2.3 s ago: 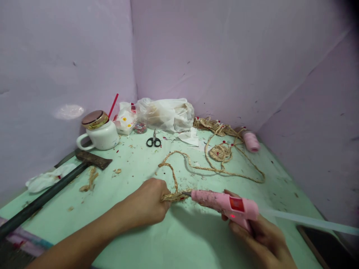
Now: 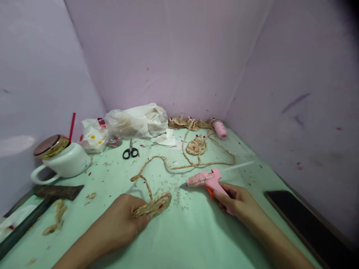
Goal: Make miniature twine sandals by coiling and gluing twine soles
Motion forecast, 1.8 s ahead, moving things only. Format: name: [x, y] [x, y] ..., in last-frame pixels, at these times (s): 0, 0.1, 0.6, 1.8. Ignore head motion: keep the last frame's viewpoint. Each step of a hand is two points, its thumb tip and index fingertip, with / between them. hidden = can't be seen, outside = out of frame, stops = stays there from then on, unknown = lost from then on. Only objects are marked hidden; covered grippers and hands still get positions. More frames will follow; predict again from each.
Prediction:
pink hot glue gun: [209, 183] [207, 183] [199, 197] [199, 197]
coiled twine sole with trailing braid: [152, 207] [151, 212] [132, 250] [148, 225]
left hand: [147, 217]/[136, 223] [146, 221]/[133, 228] [131, 253]/[109, 264] [153, 223]/[134, 235]
right hand: [212, 191]/[215, 200] [213, 190]/[217, 199] [146, 175]/[130, 177] [195, 193]/[185, 186]

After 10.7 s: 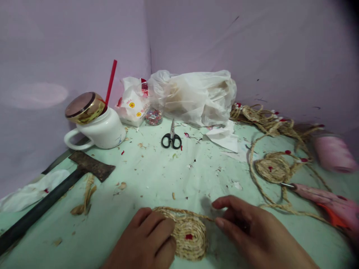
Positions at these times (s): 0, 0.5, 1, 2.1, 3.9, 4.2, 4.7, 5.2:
coiled twine sole with trailing braid: [181, 234] [182, 236] [183, 236] [184, 238] [187, 236] [185, 238] [182, 238] [189, 238]
right hand: [215, 221]/[210, 213] [212, 227]/[229, 265] [220, 223]/[206, 225] [223, 233]/[214, 236] [216, 259]/[218, 267] [199, 250]/[196, 210] [205, 251]/[196, 216] [196, 248]/[189, 236]

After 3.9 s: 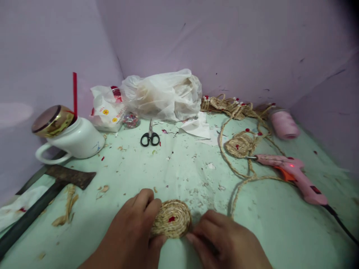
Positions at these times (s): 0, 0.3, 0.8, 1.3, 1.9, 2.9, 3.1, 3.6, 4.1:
coiled twine sole with trailing braid: [168, 219] [166, 221] [163, 222] [168, 220] [168, 219] [166, 216] [166, 215] [160, 220] [157, 220]
left hand: [152, 232]/[161, 220] [150, 241]/[160, 214] [146, 241]/[160, 208] [154, 239]/[162, 225] [156, 242]/[163, 230] [153, 236]/[160, 220] [153, 236]/[164, 208] [144, 239]/[156, 208] [135, 229]/[143, 212]
right hand: [193, 231]/[194, 237] [181, 229]/[173, 194] [187, 229]/[175, 201] [177, 228]/[169, 218] [169, 236]/[160, 233] [168, 237]/[160, 228] [167, 237]/[159, 228] stops

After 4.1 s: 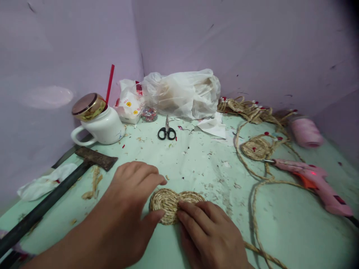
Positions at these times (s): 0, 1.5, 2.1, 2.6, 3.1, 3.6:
coiled twine sole with trailing braid: [175, 205] [183, 207] [184, 207] [186, 211] [157, 173] [177, 192]
left hand: [158, 208]/[166, 194] [174, 218]/[181, 204] [174, 219]/[181, 208] [169, 223]/[181, 207] [153, 185]/[154, 167] [167, 199]/[165, 183]
right hand: [182, 221]/[176, 213] [185, 223]/[179, 217] [184, 226]/[176, 223] [300, 231]/[309, 216] [282, 217]/[284, 200] [345, 193]/[344, 184]

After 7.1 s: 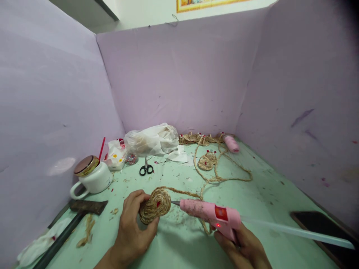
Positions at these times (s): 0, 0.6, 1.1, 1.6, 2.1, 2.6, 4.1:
coiled twine sole with trailing braid: [155, 205] [155, 205] [157, 204] [157, 203] [160, 206] [160, 205] [144, 200]
left hand: [151, 214]/[149, 199] [151, 212]/[150, 200] [154, 213]/[153, 201] [157, 211]/[155, 202] [160, 215]/[158, 207] [160, 214]/[159, 206] [142, 209]/[139, 196]
right hand: [217, 231]/[211, 216] [216, 233]/[209, 216] [214, 232]/[203, 218] [215, 232]/[208, 217] stops

